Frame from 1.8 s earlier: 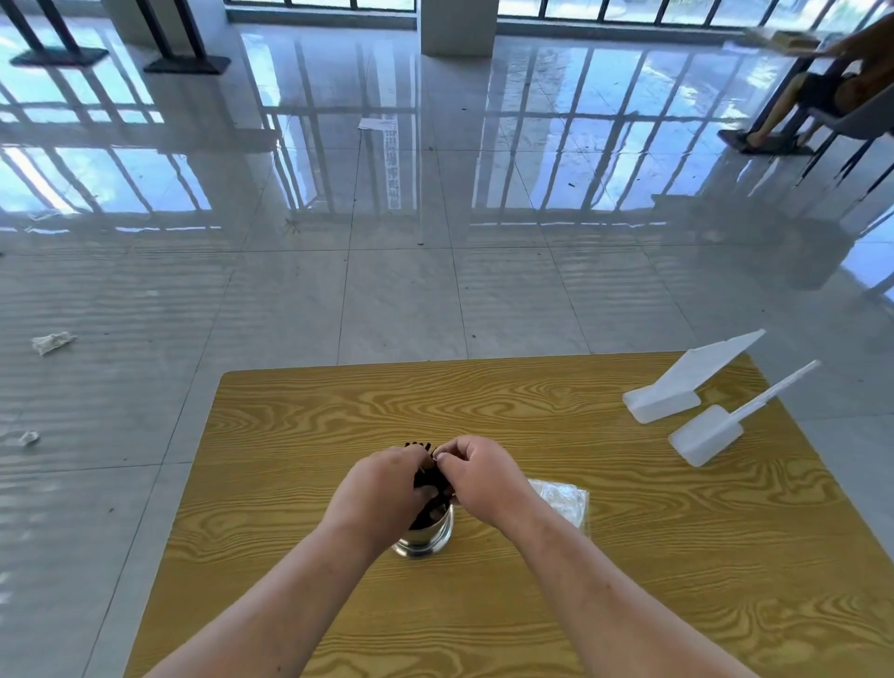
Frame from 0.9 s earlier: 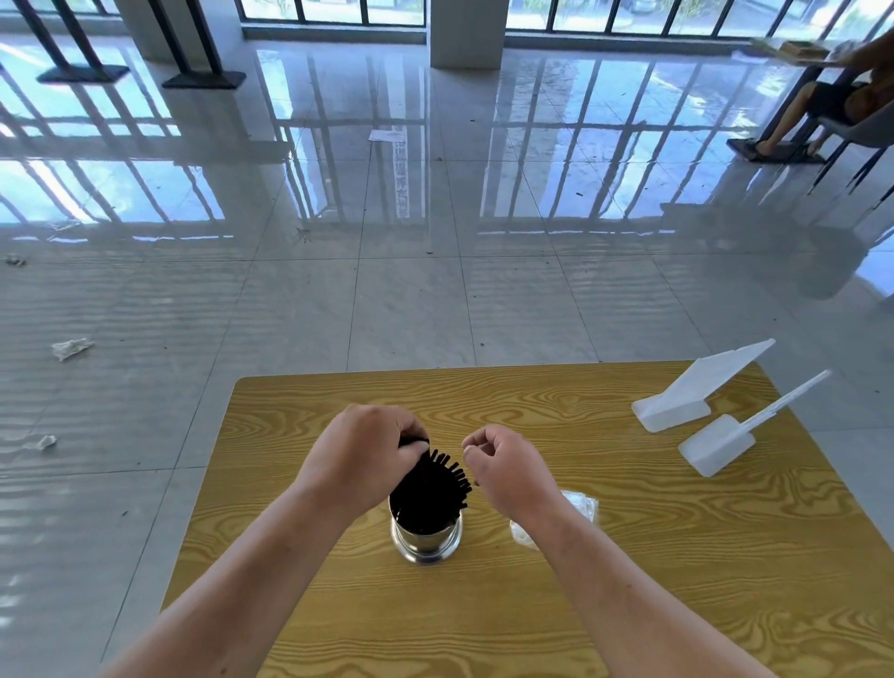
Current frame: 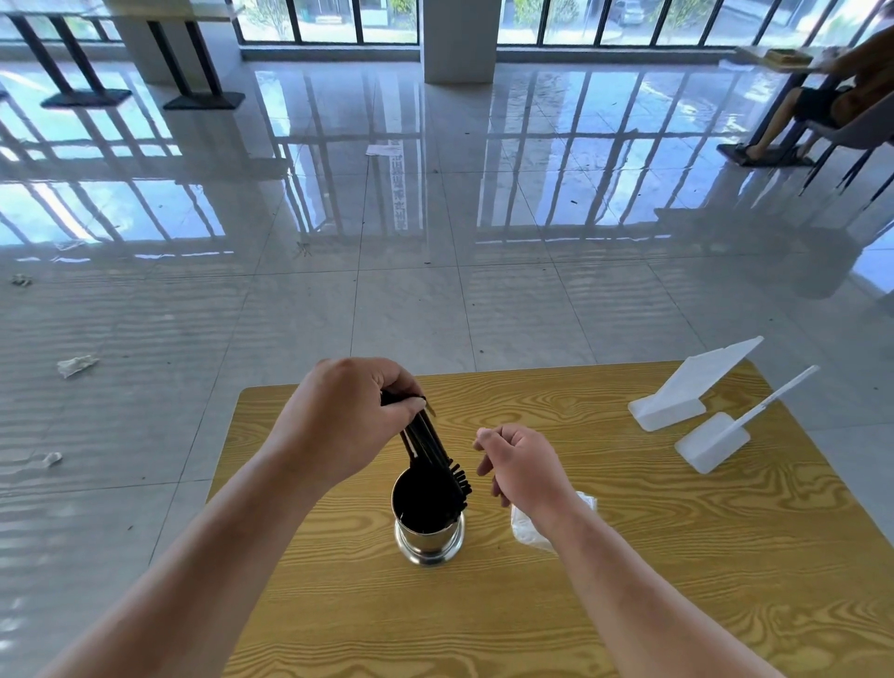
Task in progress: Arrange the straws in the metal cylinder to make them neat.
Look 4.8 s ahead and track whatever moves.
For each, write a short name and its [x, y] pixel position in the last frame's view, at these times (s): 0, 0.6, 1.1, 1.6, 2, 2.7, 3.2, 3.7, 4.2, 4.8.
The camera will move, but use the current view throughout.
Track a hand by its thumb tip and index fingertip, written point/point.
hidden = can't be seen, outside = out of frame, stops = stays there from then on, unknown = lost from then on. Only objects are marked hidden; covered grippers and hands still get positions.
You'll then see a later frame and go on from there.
bunch of black straws: [423, 439] [452, 413] [477, 400] [457, 435] hidden hidden hidden hidden hidden hidden
bunch of black straws: hidden hidden hidden hidden hidden hidden [418, 471] [400, 434] [455, 384] [460, 449]
left hand: [418, 403]/[417, 401] [451, 464]/[464, 445] [426, 498]/[445, 481] [381, 470]/[378, 465] [450, 529]/[431, 472] [435, 491]/[438, 487] [413, 452]/[414, 446] [372, 410]/[372, 395] [377, 394]/[382, 388] [398, 477]/[374, 457]
right hand: [484, 431]/[477, 454] [481, 373]/[395, 438] [461, 359]/[464, 379] [436, 421]/[456, 455] [458, 467]/[462, 465] [465, 491]/[455, 488] [478, 472]/[466, 472] [502, 461]/[486, 463] [472, 368]/[441, 381] [442, 444]/[449, 461]

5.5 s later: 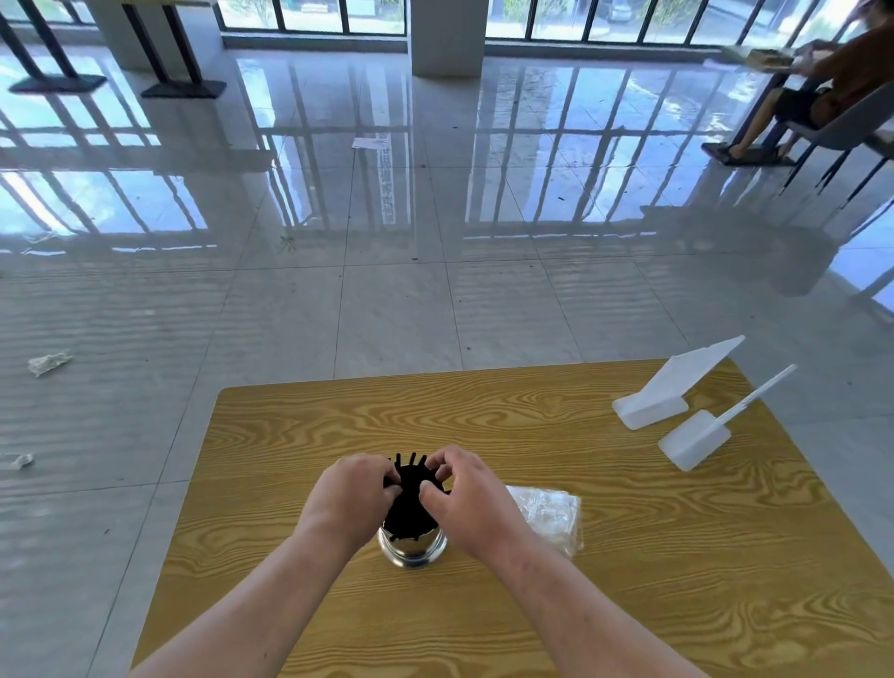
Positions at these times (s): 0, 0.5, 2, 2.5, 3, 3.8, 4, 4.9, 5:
bunch of black straws: hidden [374, 458] [473, 471] hidden hidden hidden hidden hidden hidden
bunch of black straws: hidden hidden hidden hidden hidden [391, 481] [389, 480] [442, 436] [453, 440]
left hand: [393, 482]/[395, 488] [368, 428]/[367, 433] [418, 536]/[412, 505] [426, 534]/[421, 511] [441, 539]/[436, 517] [398, 466]/[400, 463] [395, 466]/[398, 462] [371, 459]/[376, 449] [381, 470]/[376, 455]
right hand: [422, 480]/[426, 465] [444, 465]/[441, 457] [449, 462]/[445, 482] [423, 469]/[427, 470] [438, 491]/[441, 496] [445, 482]/[443, 485] [446, 476]/[447, 470] [454, 399]/[440, 422] [459, 407]/[447, 429]

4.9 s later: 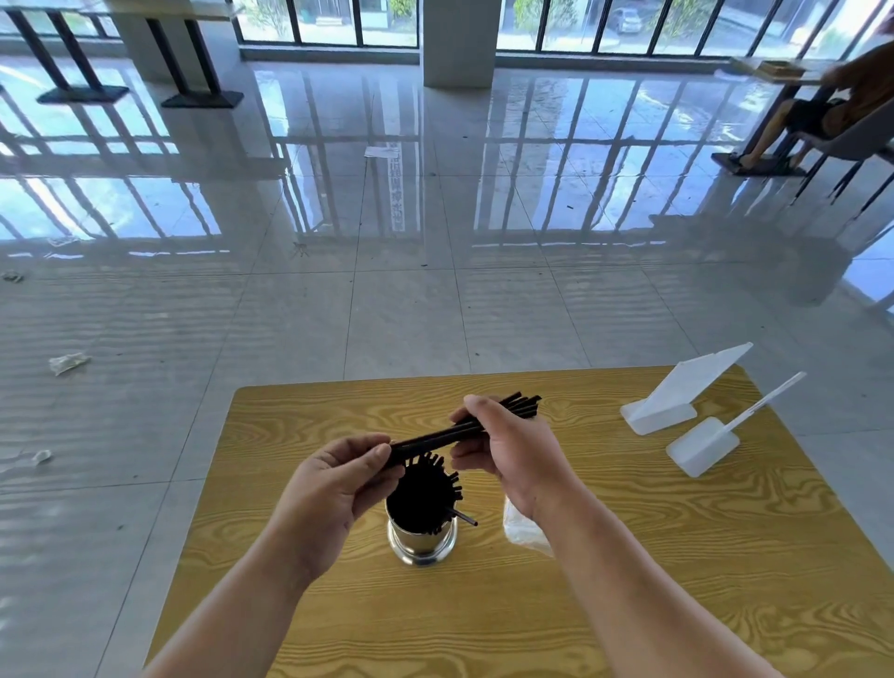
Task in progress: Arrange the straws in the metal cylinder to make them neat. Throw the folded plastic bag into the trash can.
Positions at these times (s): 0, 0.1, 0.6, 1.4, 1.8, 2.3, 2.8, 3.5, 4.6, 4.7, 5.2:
folded clear plastic bag: [525, 527] [525, 527] [525, 527] [525, 527] [525, 527] [525, 527] [525, 527] [552, 507] [752, 652] outside outside
bunch of black straws: hidden hidden hidden [385, 440] [423, 399] [447, 457] hidden hidden hidden hidden hidden
left hand: [386, 454]/[391, 444] [395, 466]/[390, 452] [410, 481]/[407, 476] [383, 416]/[377, 424] [362, 378]/[367, 380] [391, 466]/[378, 459] [429, 466]/[416, 435] [504, 458]/[492, 430] [680, 624]/[683, 568] [703, 656]/[706, 597] outside
right hand: [466, 398]/[452, 419] [471, 405]/[459, 426] [425, 479]/[436, 457] [466, 452]/[463, 473] [448, 410]/[431, 429] [434, 439]/[453, 469] [508, 454]/[507, 456] [557, 525]/[544, 503] [738, 652]/[753, 608] outside/[782, 649] outside

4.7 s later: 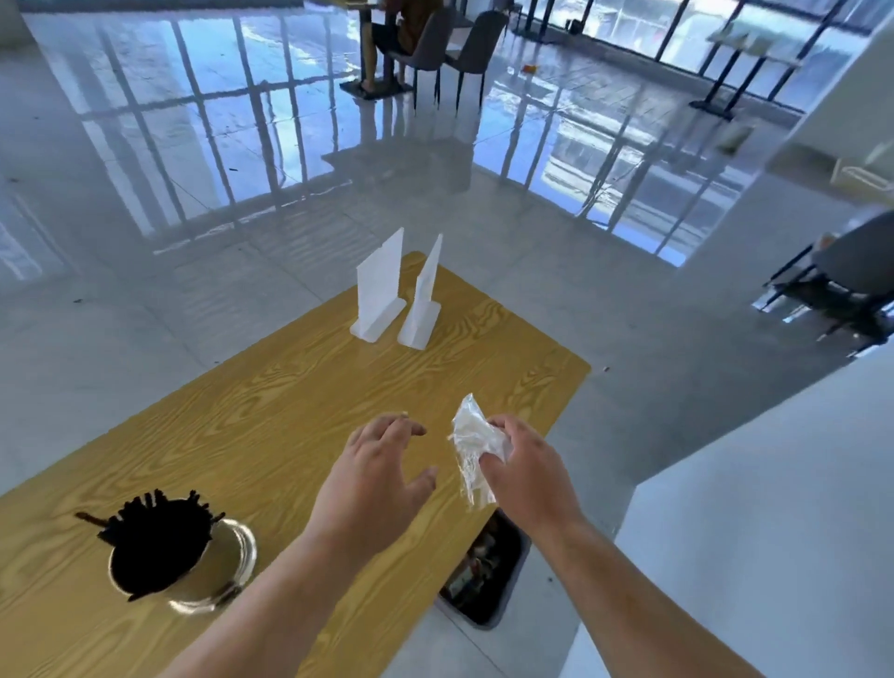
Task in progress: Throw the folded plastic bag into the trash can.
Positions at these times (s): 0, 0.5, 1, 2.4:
folded clear plastic bag: [475, 445] [572, 489] [540, 514] [501, 511]
left hand: [437, 464]/[425, 425] [495, 519]/[480, 480] [504, 505]/[490, 456] [499, 512]/[488, 462]
right hand: [486, 453]/[485, 420] [544, 523]/[542, 502] [519, 548]/[521, 530] [483, 543]/[485, 546]

